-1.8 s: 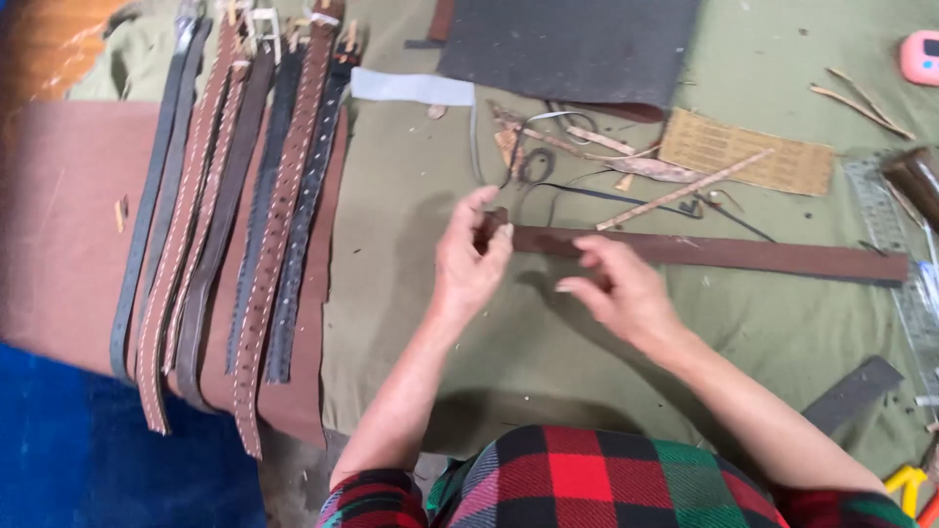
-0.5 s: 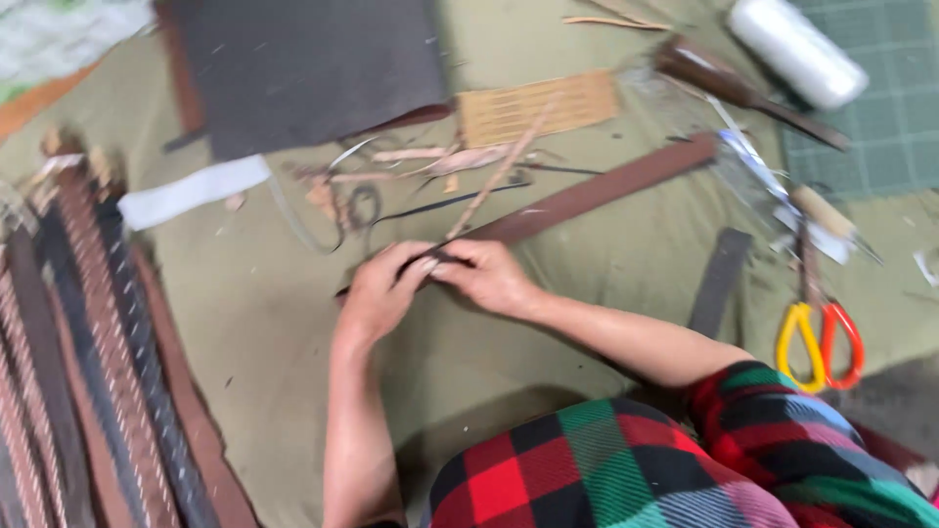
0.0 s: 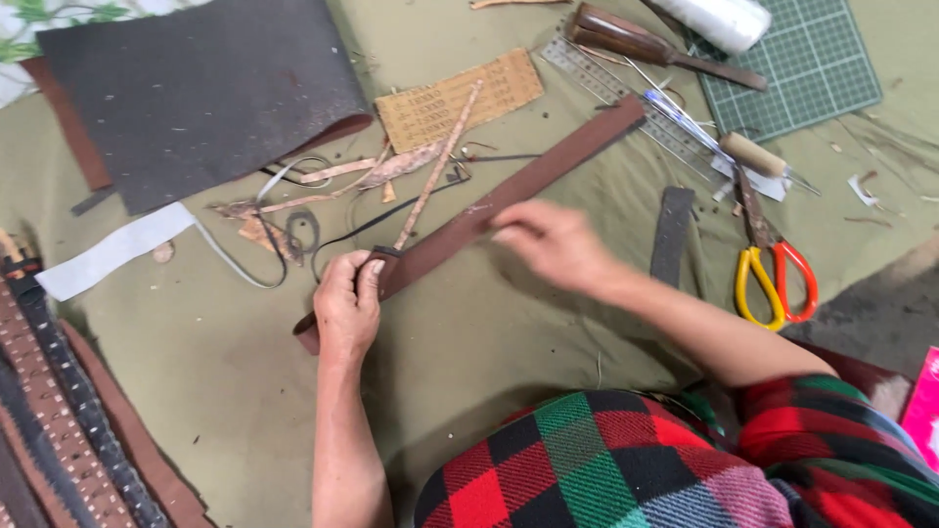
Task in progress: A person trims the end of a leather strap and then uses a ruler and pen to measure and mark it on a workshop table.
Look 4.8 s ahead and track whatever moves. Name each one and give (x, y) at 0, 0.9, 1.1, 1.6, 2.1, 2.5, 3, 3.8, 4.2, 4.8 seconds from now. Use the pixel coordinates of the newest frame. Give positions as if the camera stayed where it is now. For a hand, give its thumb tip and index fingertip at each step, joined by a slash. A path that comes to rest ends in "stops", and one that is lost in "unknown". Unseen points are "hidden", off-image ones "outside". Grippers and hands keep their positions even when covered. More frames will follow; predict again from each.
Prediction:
long brown leather strap with black backing: (448, 239) (429, 252) (426, 256) (414, 266) (404, 273) (403, 277) (402, 278) (409, 272) stops
scissors with red and yellow handles: (763, 242) (778, 234) (779, 259) (500, 273) (466, 277) (453, 284) (446, 286) (450, 283) (452, 284) (436, 293)
right hand: (500, 232)/(495, 220) (785, 285)/(799, 232) (757, 292)/(774, 271) (506, 325)/(489, 275) (471, 319)/(454, 279) (459, 324)/(443, 285) (450, 322)/(437, 286) (456, 309)/(441, 286) (458, 315)/(441, 290) (440, 322)/(429, 299)

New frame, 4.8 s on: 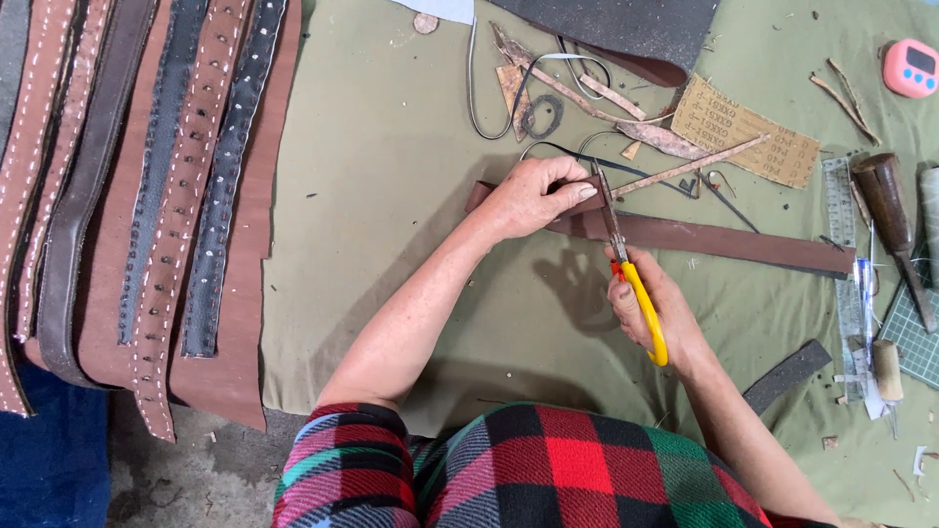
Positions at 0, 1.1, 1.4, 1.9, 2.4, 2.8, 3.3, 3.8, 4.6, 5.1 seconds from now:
long brown leather strap with black backing: (599, 227) (598, 226) (600, 228) (618, 231) (620, 227) (613, 227) (629, 225) (599, 223) (627, 224) (616, 227)
scissors with red and yellow handles: (622, 258) (622, 258) (628, 257) (688, 341) (703, 368) stops
long thin wooden stick: (690, 166) (690, 166) (690, 166) (690, 166) (690, 166) (667, 148) (690, 166) stops
left hand: (585, 189)/(584, 189) (585, 194)/(589, 194) (585, 199)/(589, 198) (591, 195)/(584, 208) (585, 193)/(575, 202) (586, 192)/(585, 194) (586, 176)/(583, 188) (435, 131)/(451, 129) (325, 165)/(302, 139) (321, 171)/(306, 144)
right hand: (618, 284)/(602, 257) (616, 274)/(601, 264) (609, 271)/(604, 263) (678, 374)/(694, 329) (737, 297)/(732, 282) (613, 180)/(602, 171) (676, 220)/(674, 211) (733, 258)/(737, 245) (731, 252)/(736, 243) (747, 257)/(754, 248)

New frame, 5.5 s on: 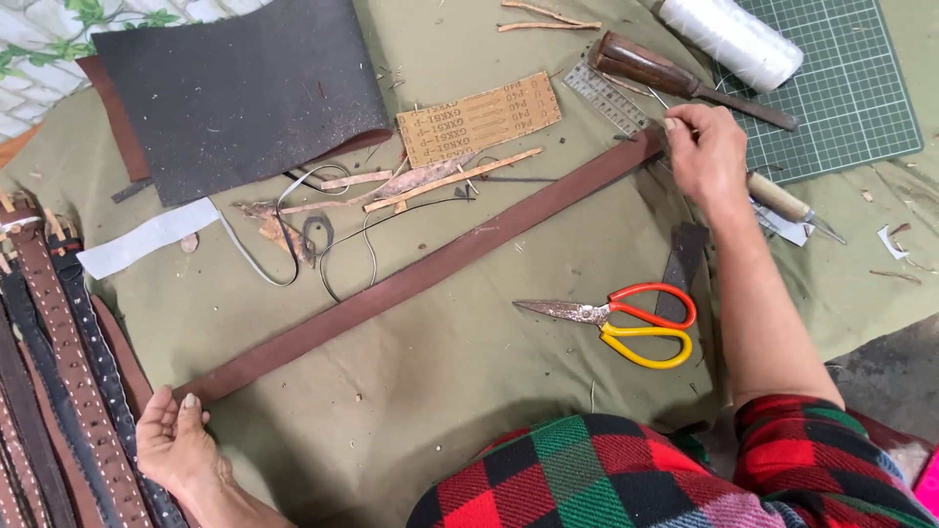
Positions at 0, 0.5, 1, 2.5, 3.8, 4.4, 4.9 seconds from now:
long brown leather strap with black backing: (437, 265) (437, 265) (441, 263) (435, 270) (418, 277) (410, 288) (407, 290)
left hand: (193, 398)/(167, 392) (195, 398)/(170, 391) (196, 398)/(167, 391) (193, 396)/(170, 390) (183, 402)/(164, 397) (121, 448)/(89, 449) outside
right hand: (674, 121)/(666, 115) (650, 125)/(652, 128) (654, 130)/(654, 142) (591, 164)/(590, 131) (574, 187)/(579, 160) (570, 192)/(572, 171) (564, 194)/(571, 169)

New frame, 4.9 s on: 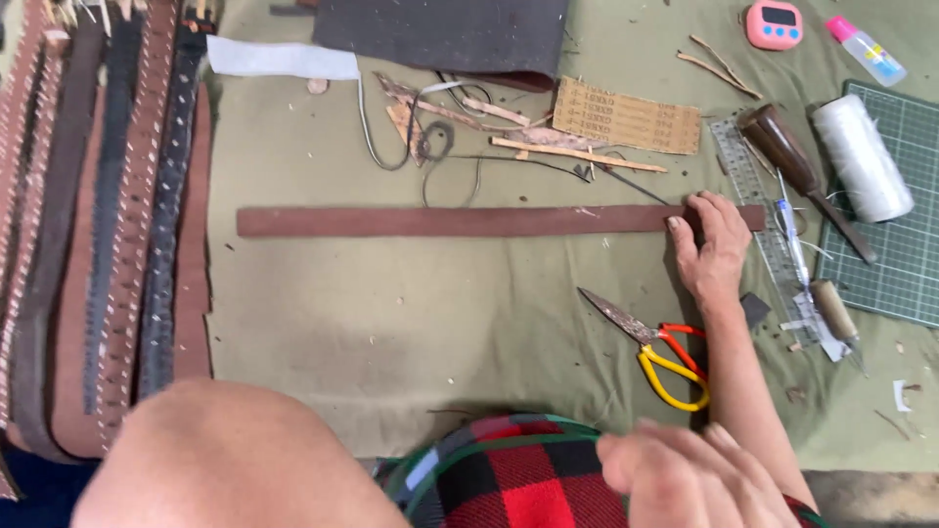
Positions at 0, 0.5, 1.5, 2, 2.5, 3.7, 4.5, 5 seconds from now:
long brown leather strap with black backing: (499, 221) (499, 221) (499, 221) (499, 221) (499, 221) (514, 222) (527, 221) (536, 222)
long thin black leather trimming: (477, 157) (477, 157) (467, 157) (468, 158) (672, 62) (617, 111) stops
left hand: (720, 499)/(715, 485) (762, 500)/(729, 489) (432, 179)/(422, 172) (414, 181)/(423, 181) (635, 6)/(642, 12) (552, 246)/(548, 201) (563, 239)/(552, 198) (537, 230)/(538, 212)
right hand: (670, 215)/(689, 196) (678, 215)/(690, 198) (674, 218)/(688, 201) (676, 219)/(689, 202) (680, 219)/(691, 203) (683, 216)/(693, 203) (617, 231)/(621, 210) (618, 226)/(626, 202)

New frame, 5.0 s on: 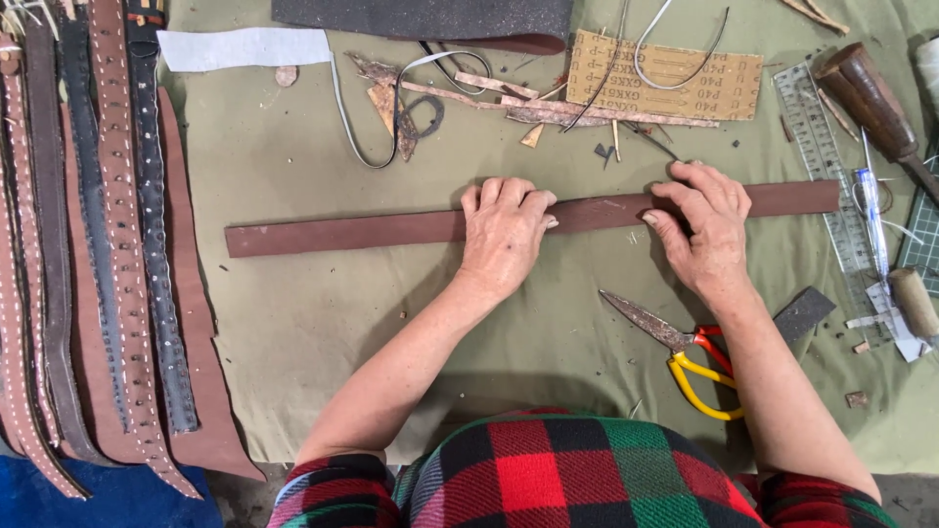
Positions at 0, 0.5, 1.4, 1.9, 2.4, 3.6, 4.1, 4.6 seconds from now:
long brown leather strap with black backing: (546, 217) (544, 217) (543, 216) (544, 220) (548, 219) (549, 242) (540, 247) (538, 247)
left hand: (548, 222)/(549, 203) (545, 218)/(543, 200) (535, 244)/(535, 201) (538, 233)/(536, 213) (536, 230)/(536, 209) (496, 252)/(497, 257) (432, 271)/(441, 263) (403, 273)/(404, 267)
right hand: (644, 215)/(655, 187) (643, 214)/(655, 181) (642, 215)/(658, 184) (635, 219)/(646, 178) (586, 216)/(588, 204) (591, 246)/(594, 247) (590, 250)/(592, 249) (590, 254)/(593, 247)

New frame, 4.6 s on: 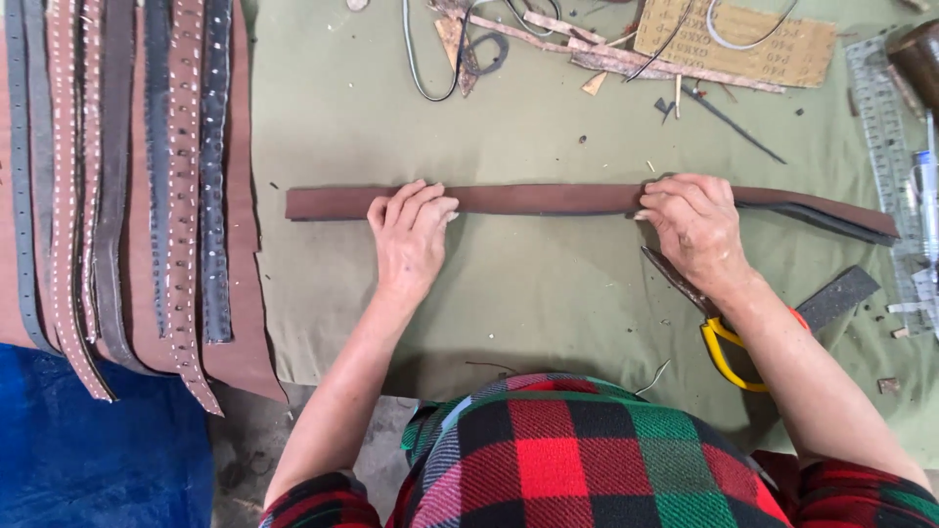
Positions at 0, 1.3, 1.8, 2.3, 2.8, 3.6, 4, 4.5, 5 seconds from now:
long brown leather strap with black backing: (584, 198) (570, 197) (560, 196) (565, 195) (568, 194) (571, 204) (591, 207) (622, 212) (689, 215)
left hand: (449, 209)/(451, 203) (325, 181)/(310, 177) (272, 147)/(295, 166) (304, 219)/(295, 162) (309, 211)/(293, 162) (294, 192)/(293, 169) (289, 193)/(286, 168) (631, 185)/(653, 159) (814, 256)/(864, 216)
right hand: (638, 208)/(641, 202) (636, 195)/(671, 194) (642, 193)/(676, 193) (642, 193)/(676, 193) (643, 194)/(676, 194) (755, 235)/(760, 225) (857, 238)/(852, 235) (888, 217)/(866, 230) (924, 205)/(884, 233)

